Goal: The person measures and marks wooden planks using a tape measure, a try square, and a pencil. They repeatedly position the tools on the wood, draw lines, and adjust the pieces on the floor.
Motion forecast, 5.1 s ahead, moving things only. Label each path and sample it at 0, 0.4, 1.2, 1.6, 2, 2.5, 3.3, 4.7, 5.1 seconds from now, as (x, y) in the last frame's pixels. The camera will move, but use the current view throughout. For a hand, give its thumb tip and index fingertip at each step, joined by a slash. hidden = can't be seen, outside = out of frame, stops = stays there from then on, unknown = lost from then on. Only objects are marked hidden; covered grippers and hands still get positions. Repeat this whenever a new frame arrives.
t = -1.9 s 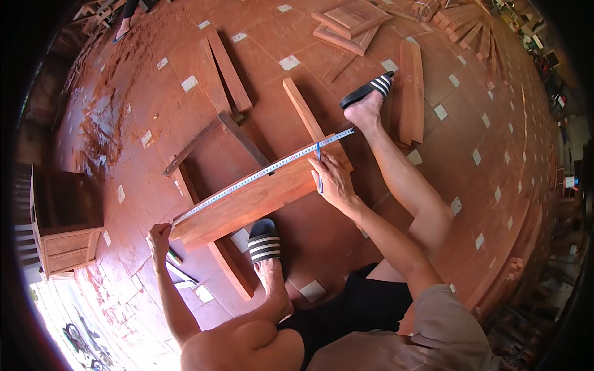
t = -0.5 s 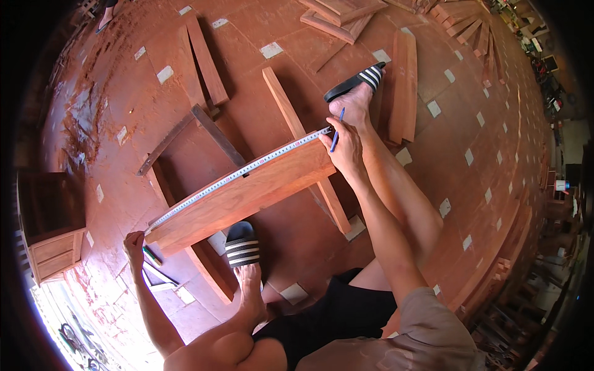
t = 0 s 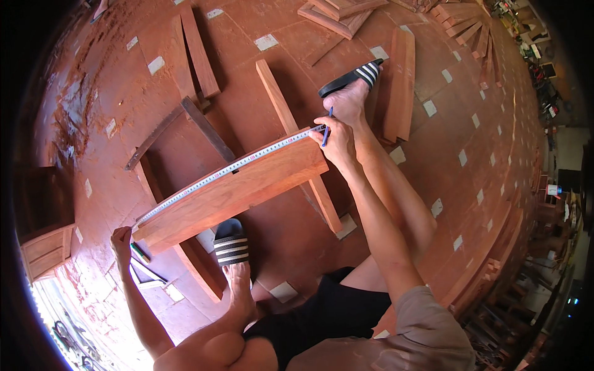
red tape measure: (128, 231) (129, 231) (133, 225) (136, 224) (138, 223) (140, 222) (136, 224) (123, 272) (167, 278)
blue pen: (328, 127) (328, 127) (340, 123) (341, 123) (343, 122) (342, 123) (327, 129) (329, 141) (322, 173)
left hand: (128, 230)/(128, 227) (127, 230)/(128, 228) (132, 228)/(132, 225) (132, 228)/(132, 225) (132, 229)/(132, 225) (131, 230)/(131, 226) (132, 230)/(133, 226) (133, 257)/(133, 254) (159, 265)/(155, 268)
right hand: (312, 131)/(318, 119) (312, 131)/(318, 120) (320, 127)/(329, 115) (323, 127)/(331, 115) (323, 126)/(332, 115) (318, 128)/(332, 114) (305, 133)/(322, 115) (307, 148)/(310, 133) (305, 178)/(306, 166)

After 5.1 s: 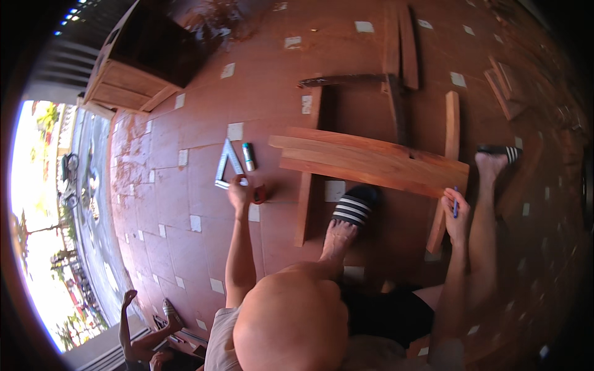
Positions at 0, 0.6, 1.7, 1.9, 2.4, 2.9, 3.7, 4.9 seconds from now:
blue pen: (456, 202) (448, 205) (431, 227) (432, 224) (415, 199) (382, 189) (380, 171) (379, 172)
triangular metal try square: (229, 169) (205, 162) (399, 228) (395, 226) (374, 211) (340, 199) (353, 189) (352, 188)
reddish wooden plank: (373, 169) (373, 169) (377, 175) (364, 190) (320, 214) (325, 213) stops
left hand: (250, 178)/(242, 178) (212, 172)/(206, 173) (353, 180)/(375, 171) (330, 198)/(349, 180) (295, 255)/(293, 226) (309, 241)/(299, 211) (334, 193)/(330, 176) (334, 192)/(331, 175)
right hand: (444, 198)/(447, 189) (442, 194)/(442, 187) (413, 225)/(425, 231) (412, 224)/(424, 229) (389, 203)/(405, 207) (356, 193)/(370, 194) (369, 166)/(368, 161) (364, 168)/(365, 166)

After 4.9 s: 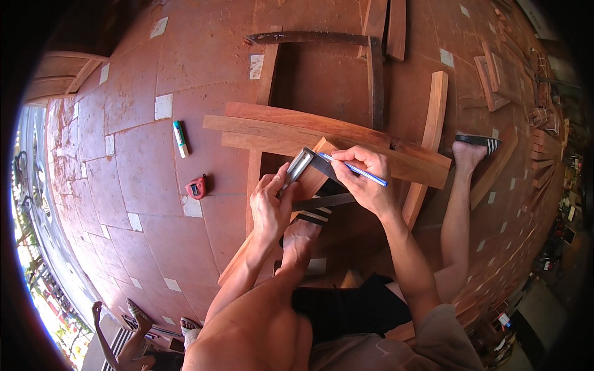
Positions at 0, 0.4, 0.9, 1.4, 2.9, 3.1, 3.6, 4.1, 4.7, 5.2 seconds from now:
blue pen: (353, 169) (362, 205) (399, 216) (374, 198) (347, 140) (336, 134) (301, 94) (298, 99) (299, 100) (355, 102)
triangular metal try square: (314, 179) (313, 196) (349, 215) (314, 200) (276, 144) (277, 140) (280, 143) (281, 153) (282, 152) (281, 147)
reddish wooden plank: (282, 205) (280, 209) (280, 205) (251, 179) (251, 185) (251, 181) (251, 187) (255, 181) (254, 188) (251, 185)
left hand: (291, 186)/(286, 164) (290, 209)/(275, 181) (288, 221)/(267, 194) (242, 184)/(245, 176) (249, 154)/(241, 141) (251, 150)/(242, 138) (254, 150)/(247, 140) (247, 160)/(244, 143) stops
right hand: (334, 162)/(334, 159) (343, 188)/(349, 195) (379, 202)/(385, 208) (352, 184)/(355, 189) (325, 134)/(323, 131) (316, 132)/(315, 125) (292, 102)/(298, 107) (295, 107)/(286, 93) (294, 107)/(278, 92) (330, 94)/(319, 79)

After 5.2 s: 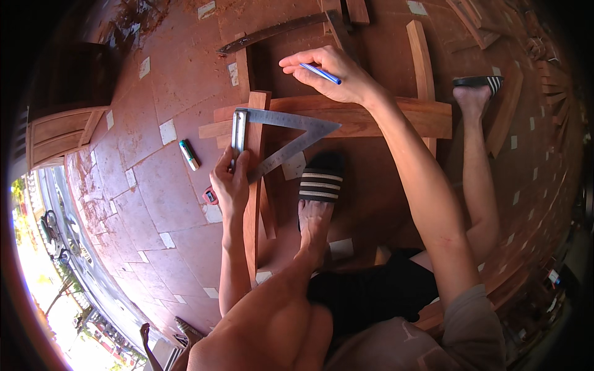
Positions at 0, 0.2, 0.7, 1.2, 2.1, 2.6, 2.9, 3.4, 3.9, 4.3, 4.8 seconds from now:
blue pen: (319, 72) (310, 63) (271, 86) (279, 101) (313, 86) (310, 87) (333, 75) (332, 70) (320, 104) (319, 108) (321, 111)
triangular metal try square: (273, 136) (273, 136) (271, 135) (270, 136) (288, 145) (292, 138) stops
reddish wooden plank: (253, 178) (253, 179) (253, 178) (253, 179) (273, 180) (274, 180) (274, 179) (274, 181) (278, 168) (275, 174) (281, 172)
left hand: (245, 153)/(239, 144) (245, 153)/(238, 143) (244, 153)/(237, 143) (245, 154)/(240, 145) (254, 158)/(248, 148) (263, 150)/(257, 142) (263, 150)/(257, 144) (263, 152)/(256, 145) (271, 159)/(261, 144) stops
right hand: (291, 73)/(280, 64) (285, 71)/(275, 65) (255, 100)/(255, 96) (269, 99)/(269, 97) (292, 101)/(289, 95) (292, 100)/(293, 94) (305, 78)/(302, 75) (313, 58)/(300, 69) (293, 104)/(297, 105) (297, 110)/(300, 109) (300, 110)/(302, 108)

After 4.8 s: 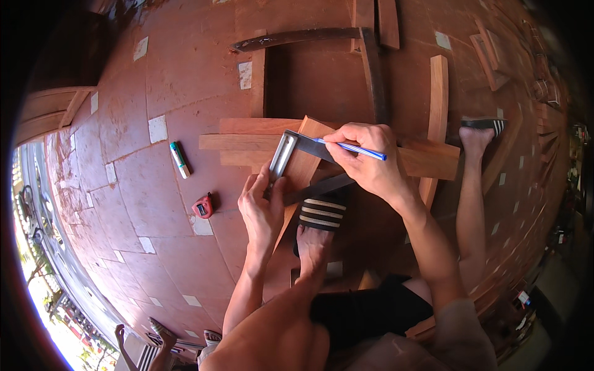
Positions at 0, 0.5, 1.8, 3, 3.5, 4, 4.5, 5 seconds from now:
blue pen: (351, 147) (339, 180) (405, 219) (320, 189) (310, 174) (316, 173) (319, 169) (311, 128)
triangular metal try square: (304, 167) (293, 179) (351, 217) (268, 196) (256, 170) (257, 165) (258, 164) (261, 160)
reddish wooden plank: (288, 197) (278, 202) (232, 196) (238, 195) stops
left hand: (280, 181)/(270, 162) (264, 189)/(258, 172) (230, 226)/(227, 219) (221, 207)/(217, 198) (229, 172)/(222, 156) (229, 168)/(218, 151) stops
right hand: (328, 141)/(330, 140) (325, 167)/(333, 169) (389, 203)/(392, 210) (299, 176)/(306, 179) (293, 162)/(298, 161) (299, 161)/(304, 158) (305, 156)/(306, 150) (285, 127)/(282, 123)

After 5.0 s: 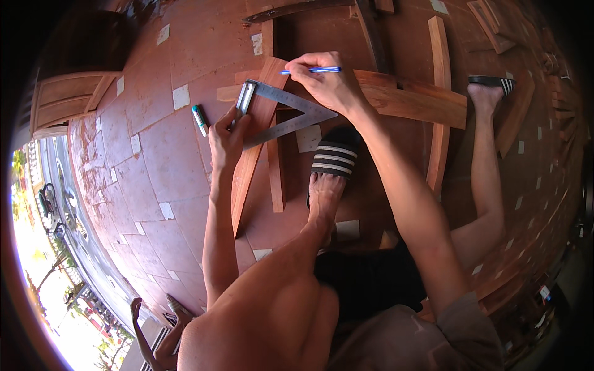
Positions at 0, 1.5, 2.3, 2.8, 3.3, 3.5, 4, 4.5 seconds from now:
blue pen: (312, 70) (277, 57) (316, 63) (344, 71) (295, 72) (280, 73) (286, 81) (370, 122)
triangular metal try square: (274, 111) (185, 150) (238, 104) (238, 102) (237, 102) (235, 100) (237, 100) (177, 156)
reddish wooden plank: (251, 142) (249, 150) (245, 151) (244, 151) (246, 153) (245, 154) (246, 155) (250, 150)
left hand: (245, 117)/(237, 104) (194, 160)/(189, 145) (266, 129)/(257, 115) (267, 128)/(257, 114) (268, 127)/(258, 113) (268, 127)/(259, 111) (267, 128)/(259, 111) (203, 162)/(192, 156)
right hand: (288, 67)/(287, 69) (280, 74)/(264, 61) (299, 74)/(297, 53) (326, 71)/(325, 56) (275, 73)/(273, 70) (262, 79)/(261, 75) (274, 86)/(274, 83) (354, 122)/(350, 116)

